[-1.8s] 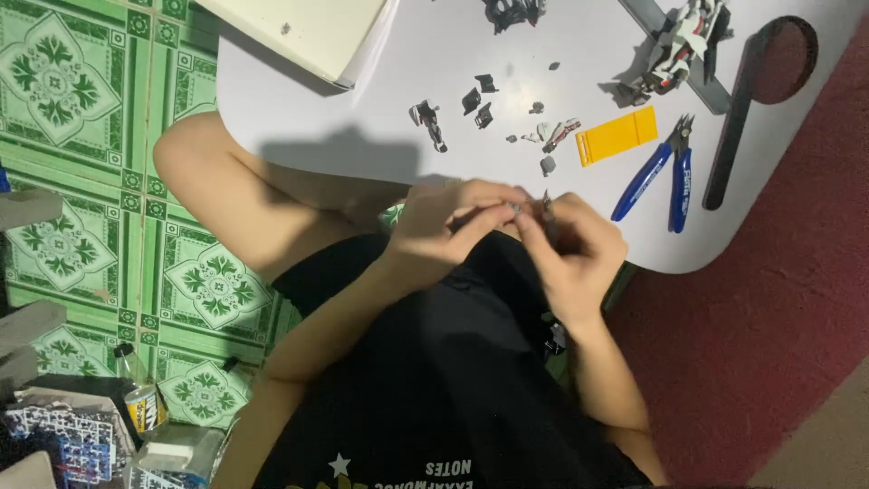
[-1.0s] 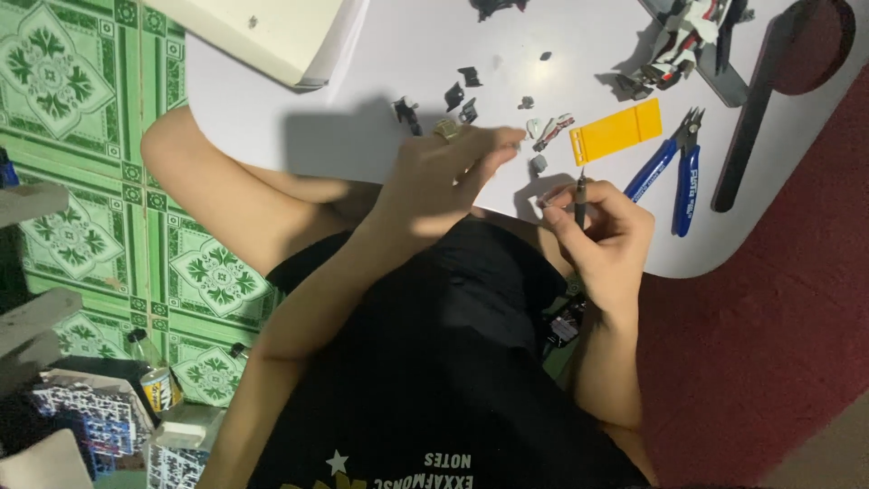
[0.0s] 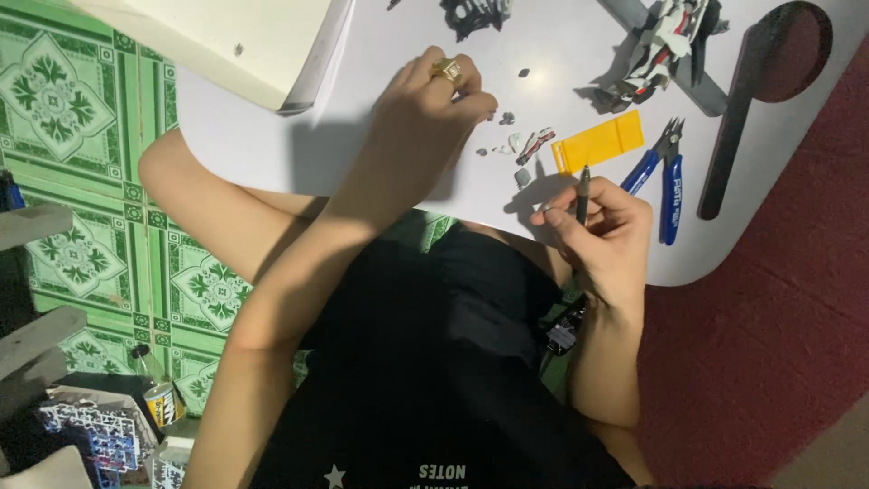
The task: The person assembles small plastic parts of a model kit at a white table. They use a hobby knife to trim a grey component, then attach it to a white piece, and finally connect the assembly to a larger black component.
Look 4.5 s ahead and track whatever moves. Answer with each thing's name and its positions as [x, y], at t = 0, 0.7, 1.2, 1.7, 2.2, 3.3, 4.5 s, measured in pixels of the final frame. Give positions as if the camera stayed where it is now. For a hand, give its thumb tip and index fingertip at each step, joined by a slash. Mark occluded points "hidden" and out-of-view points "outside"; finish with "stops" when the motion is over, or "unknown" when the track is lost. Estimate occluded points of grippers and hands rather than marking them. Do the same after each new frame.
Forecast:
left hand: [472, 100]/[475, 111] [497, 177]/[495, 177] [467, 179]/[474, 174] [438, 151]/[426, 135] [443, 142]/[438, 116] [457, 192]/[456, 177] [464, 282]/[486, 256]
right hand: [551, 217]/[557, 205] [554, 203]/[562, 190] [552, 197]/[560, 190] [549, 197]/[557, 193] [551, 206]/[563, 194] [544, 199]/[551, 195] [552, 203]/[548, 202]

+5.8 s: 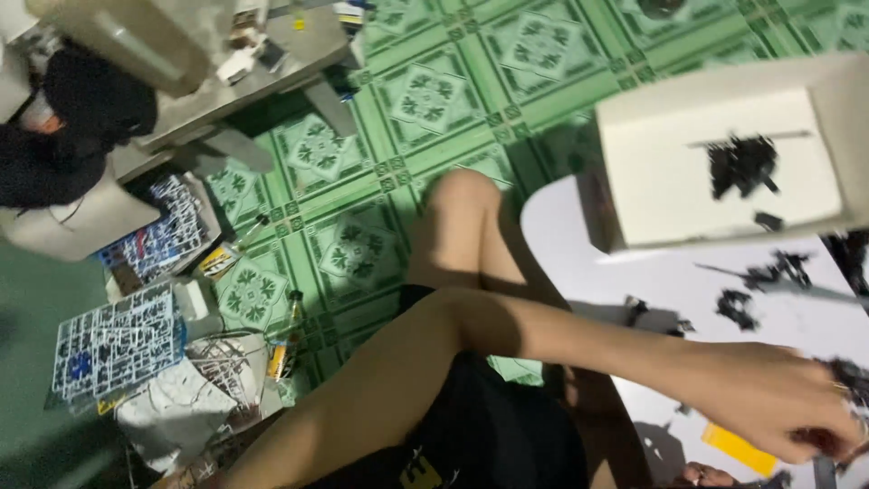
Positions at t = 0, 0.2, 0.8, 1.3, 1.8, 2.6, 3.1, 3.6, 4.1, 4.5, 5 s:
hobby knife: [719, 458] [738, 486] [652, 339] [586, 332] [585, 317] [576, 311] [573, 309] [590, 296] [561, 299] [560, 312] [552, 317]
small grey and white model part: hidden hidden [605, 339] [539, 323] [534, 323] [521, 322] [519, 317] [550, 299] [521, 308] [509, 327] [505, 337]
tiny grey armor piece: hidden hidden [572, 344] [519, 327] [519, 334] [507, 329] [500, 323] [494, 315] [489, 309] [494, 331] hidden
left hand: [803, 441]/[806, 431] [714, 427]/[732, 432] [563, 335]/[581, 328] [499, 314]/[511, 321] [505, 329]/[524, 328] [498, 329]/[500, 324] [503, 329]/[499, 323] [472, 277]/[469, 269] [491, 310]/[483, 300] [492, 326]/[492, 320] [489, 340]/[497, 335]
right hand: [685, 426]/[682, 426] [702, 444]/[697, 446] [613, 342]/[624, 332] [544, 333]/[555, 323] [543, 322]/[551, 306] [538, 322]/[543, 310] [537, 318]/[542, 309] [552, 300]/[563, 296] [530, 305]/[535, 301] [524, 323]/[534, 314] [519, 331]/[527, 316]

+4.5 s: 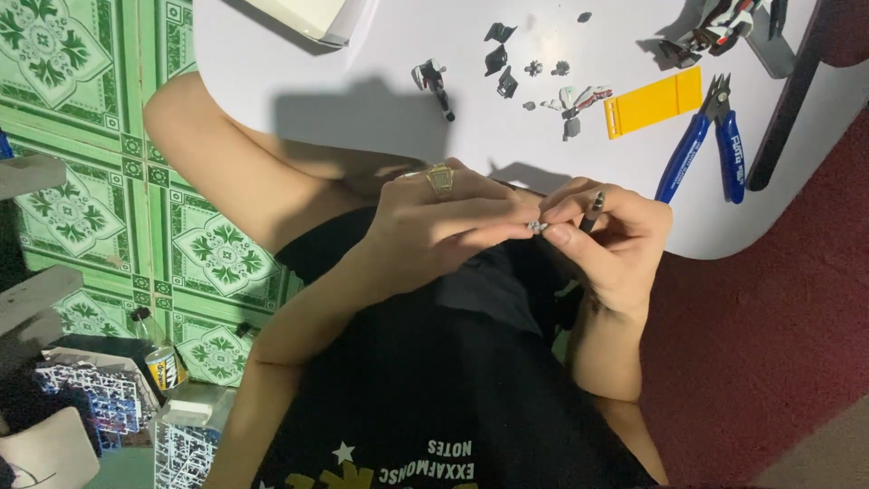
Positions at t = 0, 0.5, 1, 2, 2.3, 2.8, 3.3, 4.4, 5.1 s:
hobby knife: [592, 213] [587, 218] [586, 217] [569, 205] [562, 202] [566, 214] [559, 207] [541, 195] [539, 210]
small grey and white model part: [539, 227] [535, 238] [535, 240] [520, 211] [514, 215] [511, 224] [505, 222] [497, 206] [495, 223]
left hand: [530, 219]/[530, 211] [524, 237]/[536, 229] [530, 246]/[536, 231] [505, 211]/[515, 210] [500, 215]/[508, 208] [495, 225]/[499, 215] [487, 229]/[491, 214] [479, 210]/[497, 189] [484, 229]/[503, 205]
right hand: [548, 227]/[560, 217] [545, 235]/[555, 217] [547, 242]/[556, 228] [519, 217]/[536, 208] [516, 215]/[526, 203] [513, 228]/[533, 220] [515, 221]/[522, 213] [510, 210]/[508, 212] [506, 225]/[508, 231]

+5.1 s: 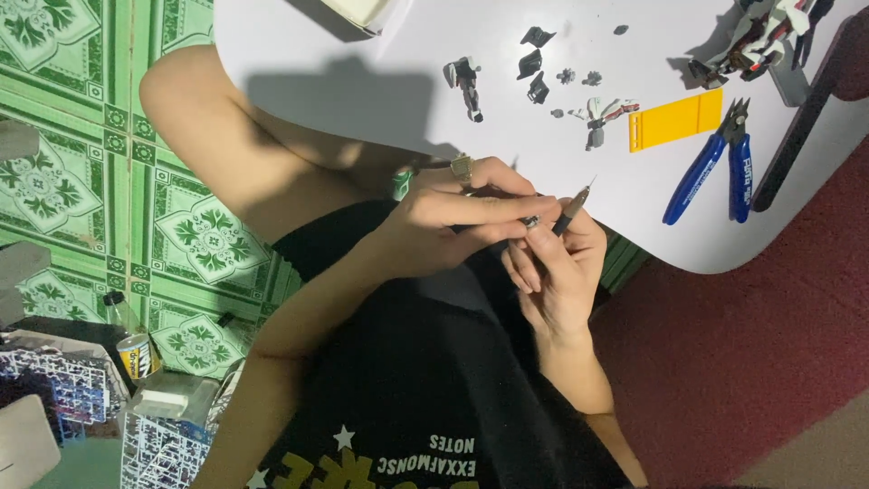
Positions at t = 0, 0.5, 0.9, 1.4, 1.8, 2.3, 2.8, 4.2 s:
hobby knife: [570, 212] [605, 221] [605, 229] [622, 229] [621, 222] [615, 238] [608, 264] [604, 260]
small grey and white model part: [531, 221] [539, 218] [543, 221] [550, 222] [558, 214] [556, 220] [560, 232] [562, 227]
left hand: [525, 227]/[548, 204] [527, 224]/[549, 203] [532, 219]/[553, 206] [544, 208]/[550, 200] [546, 207]/[556, 201] [552, 218]/[558, 210] [549, 224]/[558, 224] [549, 224]/[554, 219]
right hand: [536, 224]/[536, 230] [552, 216]/[573, 205] [540, 222]/[552, 218] [550, 228]/[560, 223] [559, 220]/[569, 216] [554, 223]/[571, 221] [553, 228]/[568, 231] [561, 223]/[567, 227]

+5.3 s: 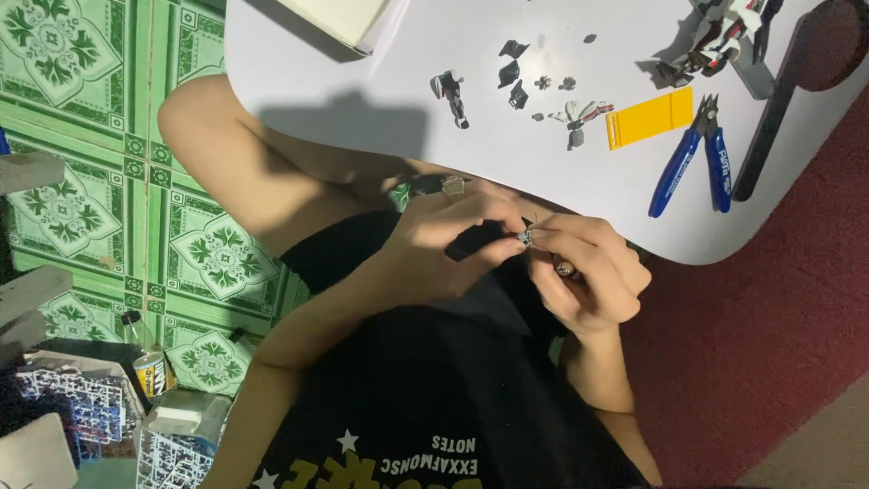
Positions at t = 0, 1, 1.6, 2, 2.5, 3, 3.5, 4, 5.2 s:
hobby knife: [565, 269] [606, 259] [617, 247] [604, 268] [595, 309] [601, 292] [580, 266] [566, 258] [637, 213]
small grey and white model part: [525, 238] [539, 238] [544, 235] [539, 235] [537, 260] [541, 251] [527, 230] [523, 227] [578, 194]
left hand: [519, 237]/[524, 225] [527, 230]/[525, 228] [526, 228]/[528, 227] [526, 231]/[531, 219] [524, 256]/[531, 252] [527, 249]/[531, 242] [519, 229]/[520, 219] [519, 230]/[518, 223] [562, 192]/[563, 199]
right hand: [541, 225]/[531, 237] [538, 244]/[551, 236] [544, 245]/[559, 240] [535, 244]/[552, 238] [536, 263]/[550, 260] [536, 252]/[553, 252] [524, 233]/[533, 232] [528, 224]/[526, 223] [577, 202]/[590, 197]

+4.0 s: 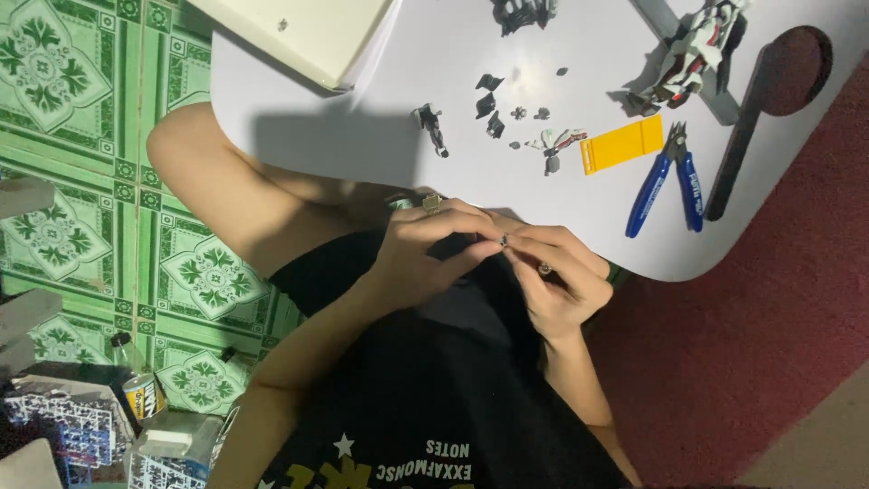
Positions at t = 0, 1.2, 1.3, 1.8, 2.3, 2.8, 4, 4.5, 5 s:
hobby knife: [546, 270] [612, 226] [613, 235] [602, 250] [601, 249] [606, 246] [613, 268] [608, 275] [607, 271]
small grey and white model part: [504, 242] [554, 210] [556, 214] [546, 226] [542, 231] [543, 236] [548, 270] [540, 268] [535, 265]
left hand: [499, 245]/[499, 238] [537, 210]/[538, 216] [541, 217]/[541, 223] [538, 218]/[537, 227] [537, 226]/[539, 228] [536, 230]/[537, 235] [545, 276]/[548, 265] [530, 274]/[533, 260] [531, 271]/[528, 256]
right hand: [509, 239]/[507, 237] [555, 216]/[568, 211] [554, 220]/[568, 216] [543, 232]/[555, 232] [543, 234]/[552, 235] [542, 238]/[555, 238] [547, 270]/[558, 256] [545, 272]/[551, 255] [541, 271]/[549, 252]

